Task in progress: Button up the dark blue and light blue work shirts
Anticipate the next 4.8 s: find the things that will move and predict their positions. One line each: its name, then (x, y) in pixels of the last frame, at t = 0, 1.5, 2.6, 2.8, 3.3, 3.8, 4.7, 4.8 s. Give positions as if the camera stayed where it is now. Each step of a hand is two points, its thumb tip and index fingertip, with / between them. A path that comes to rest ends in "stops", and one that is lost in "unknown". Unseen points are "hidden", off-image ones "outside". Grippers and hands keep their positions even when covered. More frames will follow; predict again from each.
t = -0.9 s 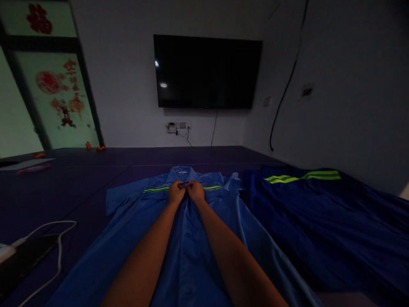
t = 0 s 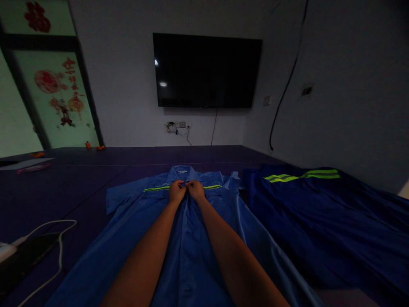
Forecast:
left hand: (185, 186)/(184, 182) (183, 186)/(183, 183) (182, 185)/(184, 183) (183, 185)/(184, 183) (182, 185)/(184, 186) (181, 193)/(186, 191) (180, 206)/(184, 206) (181, 206)/(184, 207)
right hand: (186, 184)/(186, 186) (189, 187)/(186, 184) (186, 186)/(186, 185) (187, 186)/(185, 185) (186, 188)/(184, 186) (183, 194)/(180, 197) (183, 204)/(190, 209) (184, 205)/(189, 209)

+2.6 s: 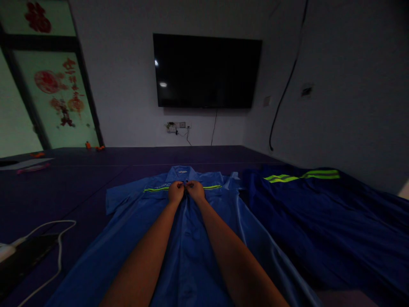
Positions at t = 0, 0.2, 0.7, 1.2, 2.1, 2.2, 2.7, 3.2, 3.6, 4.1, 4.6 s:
left hand: (182, 186)/(184, 184) (183, 186)/(184, 184) (182, 186)/(184, 186) (181, 193)/(186, 191) (180, 206)/(184, 207) (180, 206)/(184, 208) (180, 209)/(183, 210) (184, 204)/(184, 205) (183, 205)/(185, 205) (181, 206)/(184, 204) (180, 208)/(183, 205)
right hand: (186, 186)/(185, 186) (186, 186)/(185, 186) (186, 188)/(184, 187) (183, 195)/(180, 197) (183, 205)/(190, 210) (184, 206)/(189, 210) (181, 206)/(187, 205) (190, 203)/(189, 208) (192, 199)/(189, 205) (189, 200)/(188, 206) unknown

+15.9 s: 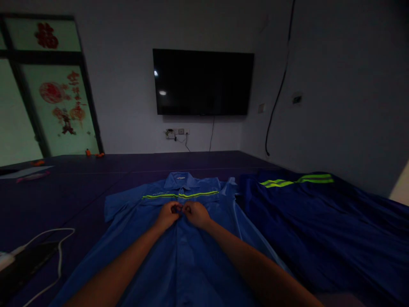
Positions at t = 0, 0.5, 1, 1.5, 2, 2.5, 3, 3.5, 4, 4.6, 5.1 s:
light blue work shirt: (181, 226) (180, 226) (181, 226) (181, 226) (181, 226) (181, 226) (182, 227) (181, 229) (180, 236) stops
left hand: (178, 216)/(183, 207) (179, 217)/(183, 208) (179, 217)/(184, 207) (179, 217)/(183, 207) (179, 215)/(184, 208) (178, 212)/(184, 207) (178, 213)/(184, 207) (175, 214)/(178, 209) (175, 240)/(179, 241) (176, 249)/(182, 246) (181, 245)/(182, 245)
right hand: (186, 212)/(182, 212) (186, 212)/(183, 212) (185, 212)/(183, 212) (185, 211)/(182, 212) (185, 213)/(181, 212) (185, 215)/(180, 211) (184, 214)/(181, 212) (184, 217)/(179, 214) (183, 247)/(180, 247) (177, 252)/(185, 250) (189, 245)/(187, 249)

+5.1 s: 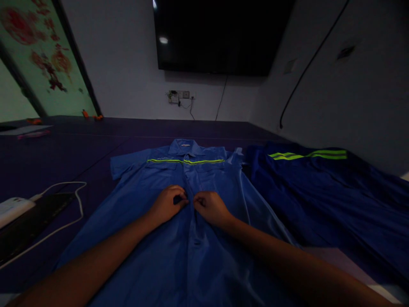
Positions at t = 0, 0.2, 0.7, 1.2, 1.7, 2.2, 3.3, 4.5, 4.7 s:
left hand: (188, 203)/(189, 204) (189, 204)/(191, 201) (186, 203)/(189, 202) (186, 201)/(188, 201) (185, 203)/(189, 203) (184, 203)/(188, 203) (184, 205)/(189, 200) (183, 203)/(191, 195) (183, 203)/(192, 195)

